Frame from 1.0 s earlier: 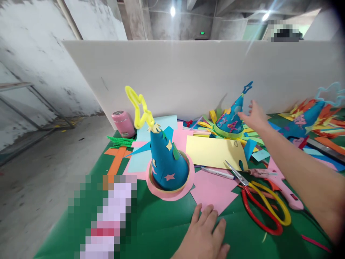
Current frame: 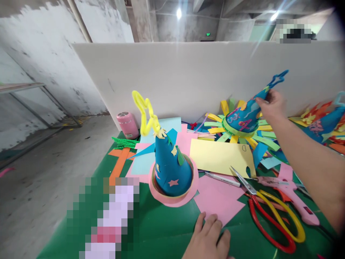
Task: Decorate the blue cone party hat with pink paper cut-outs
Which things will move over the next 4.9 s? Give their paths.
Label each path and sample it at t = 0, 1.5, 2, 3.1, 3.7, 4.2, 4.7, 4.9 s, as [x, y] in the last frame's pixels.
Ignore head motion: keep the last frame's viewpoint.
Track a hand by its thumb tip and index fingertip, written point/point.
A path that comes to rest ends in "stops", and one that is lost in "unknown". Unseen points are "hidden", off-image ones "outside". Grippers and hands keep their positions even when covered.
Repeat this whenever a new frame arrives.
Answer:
blue party hat with yellow-green fringe and dark blue star: hidden hidden [265, 101] [242, 122] [241, 123] [254, 115] [243, 123] [243, 123]
left hand: outside/[228, 233] [238, 253]/[227, 233] [235, 246]/[227, 235] [242, 258]/[229, 235] [232, 244]/[226, 233] [233, 247]/[226, 235] [235, 253]/[228, 233] [233, 254]/[230, 233]

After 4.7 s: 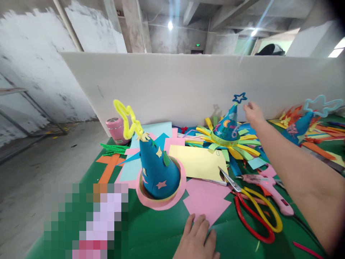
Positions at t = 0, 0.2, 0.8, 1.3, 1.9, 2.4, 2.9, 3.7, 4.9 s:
pink paper piece: [206, 206] [206, 206] [206, 206] [210, 211] [213, 238] [212, 247] [214, 253] [212, 238] [205, 239]
white marker with blue end: [211, 181] [211, 181] [211, 181] [211, 181] [211, 180] [228, 183] [207, 212] [227, 190] [220, 197]
left hand: [222, 251]/[215, 232] [220, 253]/[217, 232] outside/[219, 230] outside/[219, 235] outside outside/[217, 252] [197, 228]/[201, 225] outside outside/[206, 252]
right hand: [241, 105]/[243, 102] [257, 115]/[259, 111] [252, 206]/[248, 194] [252, 211]/[251, 193] [226, 184]/[219, 180] [236, 195]/[237, 197] [210, 209]/[204, 195] [229, 183]/[230, 189] [222, 207]/[208, 193]

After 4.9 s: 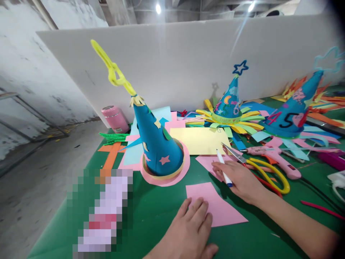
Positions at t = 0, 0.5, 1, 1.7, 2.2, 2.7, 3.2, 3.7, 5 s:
pink paper piece: [212, 206] [214, 200] [210, 194] [208, 192] stops
white marker with blue end: [224, 168] [232, 172] [217, 175] [213, 171] [213, 173] [217, 176] [210, 178] stops
left hand: [217, 249]/[213, 217] [220, 243]/[220, 212] [214, 234]/[209, 201] [206, 222]/[202, 197] [202, 222]/[198, 198] [205, 226]/[201, 198] [203, 223]/[198, 199] [203, 221]/[197, 200] [204, 220]/[197, 198]
right hand: [226, 176]/[212, 165] [230, 170]/[218, 167] [211, 172]/[208, 175] [207, 170]/[206, 173] [209, 171]/[207, 177] [208, 177]/[207, 177] [202, 178]/[203, 184] [202, 178]/[204, 184] [203, 181]/[202, 183]

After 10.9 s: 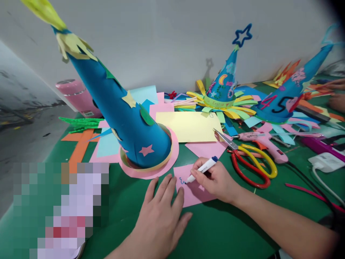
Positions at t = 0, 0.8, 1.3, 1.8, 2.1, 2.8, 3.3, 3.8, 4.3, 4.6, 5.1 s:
white marker with blue end: [202, 170] [203, 169] [205, 168] [205, 168] [206, 167] [214, 163] [212, 166] stops
left hand: [190, 209]/[185, 191] [190, 210]/[185, 191] [190, 209]/[185, 191] [190, 209]/[185, 190] [191, 210]/[186, 191] [188, 211]/[184, 191] [193, 217]/[191, 192] stops
right hand: [192, 172]/[193, 176] [194, 170]/[195, 175] [195, 167]/[197, 172] [196, 168]/[199, 173] [197, 167]/[200, 173] [207, 166]/[206, 169] [203, 168]/[204, 172] stops

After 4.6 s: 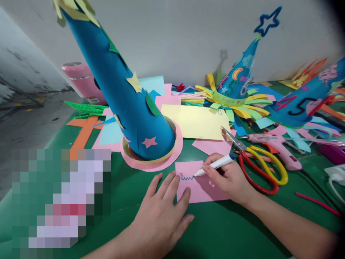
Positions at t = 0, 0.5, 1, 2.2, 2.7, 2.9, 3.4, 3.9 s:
white marker with blue end: [215, 165] [216, 166] [218, 166] [230, 153] [211, 160] [204, 163] stops
right hand: [204, 168]/[206, 171] [205, 166]/[207, 170] [206, 166]/[209, 171] [223, 152]/[220, 152] [203, 160]/[204, 162] [196, 165]/[198, 168] [193, 167]/[195, 169] [193, 167]/[195, 169]

